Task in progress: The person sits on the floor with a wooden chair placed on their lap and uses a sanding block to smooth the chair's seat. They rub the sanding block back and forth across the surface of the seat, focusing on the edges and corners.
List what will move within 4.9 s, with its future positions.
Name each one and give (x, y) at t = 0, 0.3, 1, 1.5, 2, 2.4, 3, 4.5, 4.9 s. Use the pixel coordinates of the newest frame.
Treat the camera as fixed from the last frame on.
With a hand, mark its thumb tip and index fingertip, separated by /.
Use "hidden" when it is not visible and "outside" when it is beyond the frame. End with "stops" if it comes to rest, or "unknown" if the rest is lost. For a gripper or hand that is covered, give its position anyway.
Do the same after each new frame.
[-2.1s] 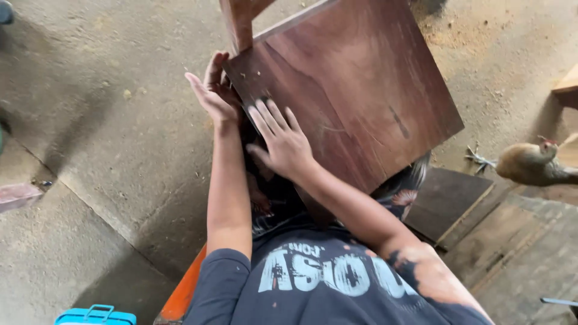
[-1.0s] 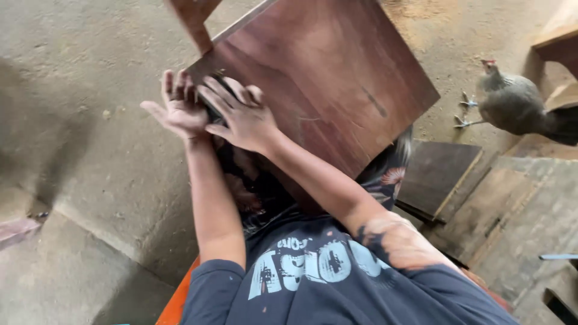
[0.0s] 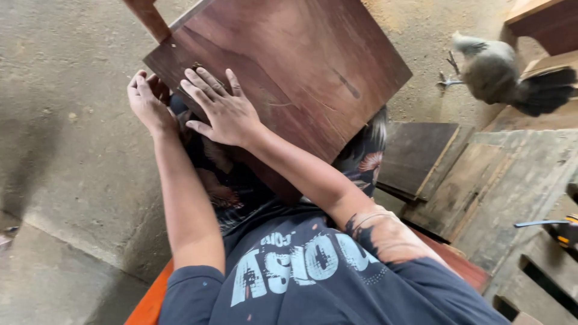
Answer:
dark sanding block: (199, 83) (279, 165) (269, 129) (280, 154) (280, 172) (301, 182) (281, 162) (282, 185) (284, 189)
wooden chair: (266, 59) (266, 40) (265, 32) (263, 32) (262, 38) (276, 55) (281, 61) hidden hidden
left hand: (135, 72)/(139, 69) (170, 76)/(150, 67) (154, 56)/(146, 55) (148, 60)/(150, 53) (149, 63)/(148, 57) (152, 60)/(152, 55) (191, 70)/(183, 57) unknown
right hand: (191, 128)/(186, 82) (273, 202)/(266, 165) (252, 168)/(255, 127) (267, 192)/(266, 151) (280, 196)/(269, 173) (299, 204)/(287, 189) (278, 185)/(270, 166) (277, 200)/(271, 188) (276, 202)/(274, 189)

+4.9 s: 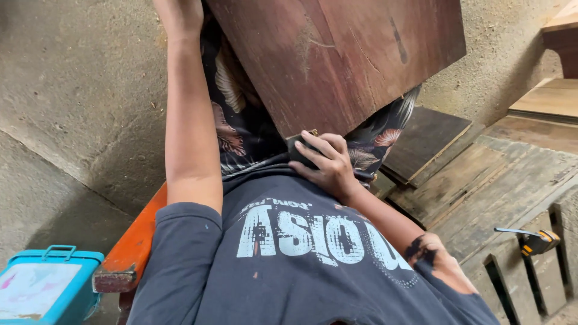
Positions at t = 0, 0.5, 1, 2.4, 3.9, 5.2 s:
dark sanding block: (303, 147) (284, 123) (278, 118) (289, 142) outside outside
right hand: (291, 159)/(293, 144) (282, 136)/(281, 131) (276, 135)/(278, 129) (287, 157)/(289, 144) outside outside

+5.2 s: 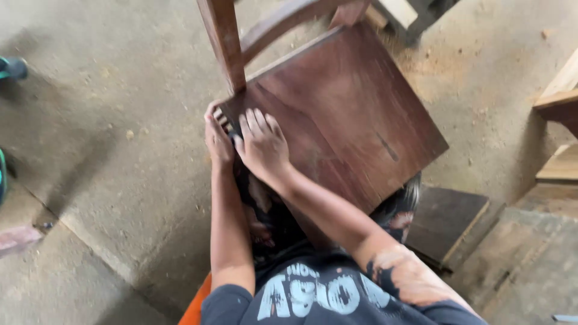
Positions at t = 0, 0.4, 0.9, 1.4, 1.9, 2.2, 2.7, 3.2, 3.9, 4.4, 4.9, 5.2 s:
dark sanding block: (249, 125) (230, 111) (232, 111) (226, 112) (229, 110) (257, 133) (248, 110) (244, 106) (271, 156) (281, 169) (314, 220) (340, 230)
wooden chair: (321, 99) (317, 102) (314, 101) (318, 103) (319, 109) (320, 108) (319, 111) (318, 106) (322, 116) (322, 119) (323, 112) (324, 96)
left hand: (208, 115)/(221, 98) (201, 115)/(219, 97) (197, 119)/(220, 99) (198, 120)/(216, 100) (197, 122)/(218, 102) (220, 116)/(219, 105) (218, 107)/(228, 111) (217, 106)/(227, 112) (219, 105)/(231, 115) (228, 104)/(224, 96) (223, 105)/(216, 97) (221, 110)/(222, 100)
right hand: (238, 137)/(241, 115) (232, 135)/(228, 106) (232, 142)/(229, 105) (228, 134)/(225, 99) (235, 108)/(230, 98) (270, 137)/(246, 125) (250, 125)/(245, 104) (245, 122)/(242, 101) (275, 168)/(271, 147) (282, 187)/(279, 166) (314, 241)/(314, 214) (339, 248)/(336, 223)

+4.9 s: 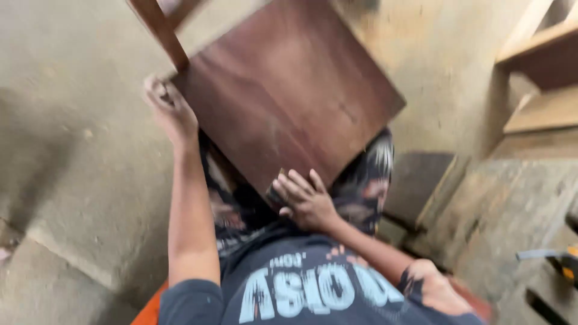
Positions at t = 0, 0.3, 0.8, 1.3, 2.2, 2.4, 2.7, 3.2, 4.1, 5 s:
dark sanding block: (279, 189) (307, 195) (300, 197) (294, 190) (276, 163) (300, 175) (307, 182) (291, 162) (288, 157) (276, 144)
wooden chair: (275, 77) (275, 59) (282, 68) (280, 69) (282, 63) (286, 60) (281, 66) (280, 88) (283, 80) (276, 64)
left hand: (164, 80)/(157, 72) (164, 85)/(164, 75) (167, 66)/(174, 65) (183, 54)/(171, 69) (178, 53)/(175, 68) (174, 55)/(173, 67) (165, 59)/(174, 72) (156, 65)/(178, 70) (164, 60)/(180, 72) (182, 72)/(179, 75)
right hand: (282, 210)/(278, 182) (307, 213)/(300, 189) (313, 208)/(298, 191) (291, 212)/(288, 188) (276, 184)/(273, 159) (296, 192)/(293, 169) (298, 198)/(298, 175) (282, 191)/(282, 163) (278, 178)/(278, 148) (268, 166)/(270, 135)

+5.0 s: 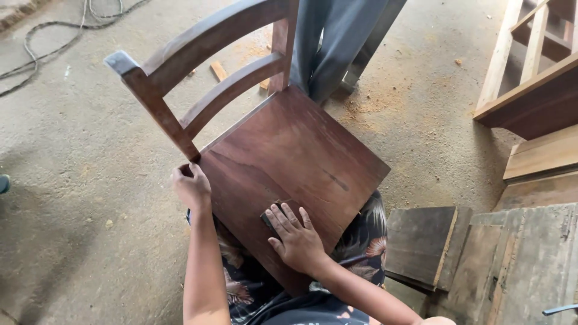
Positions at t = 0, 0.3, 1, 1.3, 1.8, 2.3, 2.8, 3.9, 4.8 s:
dark sanding block: (273, 217) (269, 212) (260, 201) (253, 190) (235, 169) (216, 151) (212, 151) (219, 171) (248, 201)
wooden chair: (269, 149) (268, 148) (265, 152) (268, 147) (266, 150) (261, 151) (262, 154) (260, 156) (265, 171)
left hand: (192, 164)/(190, 167) (188, 166)/(188, 167) (190, 168)/(187, 168) (186, 166)/(179, 168) (175, 168)/(174, 170) (164, 173)/(169, 170) (166, 173)/(174, 170) (164, 171)/(185, 165) (202, 184)/(182, 180)
right hand: (267, 238)/(267, 209) (262, 233)/(262, 204) (257, 220)/(256, 195) (251, 209)/(248, 187) (233, 187)/(230, 163) (211, 166)/(210, 147) (206, 161)/(204, 149) (208, 201)/(206, 173) (242, 232)/(239, 202)

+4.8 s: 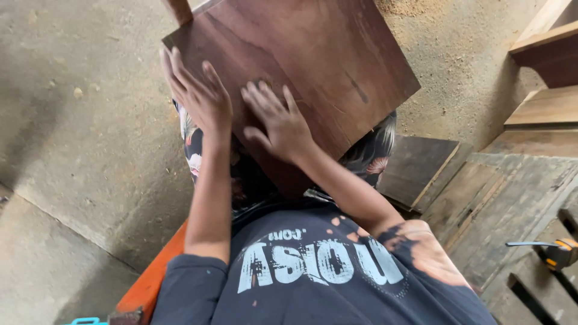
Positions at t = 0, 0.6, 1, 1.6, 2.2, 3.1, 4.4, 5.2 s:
dark sanding block: (257, 95) (301, 141) (287, 100) (292, 113) (291, 102) (283, 119) (323, 165) hidden
wooden chair: (284, 59) (292, 61) (292, 67) (284, 30) (285, 31) (292, 42) (292, 61) (292, 18)
left hand: (200, 60)/(173, 49) (253, 69)/(226, 42) (202, 43)/(163, 28) (204, 45)/(167, 24) (204, 50)/(167, 26) (202, 50)/(164, 28) (200, 47)/(166, 30) (210, 42)/(174, 22)
right hand: (246, 131)/(245, 94) (288, 172)/(290, 142) (265, 132)/(274, 100) (265, 143)/(278, 106) (268, 132)/(278, 96) (273, 143)/(269, 117) (308, 191)/(310, 166) unknown

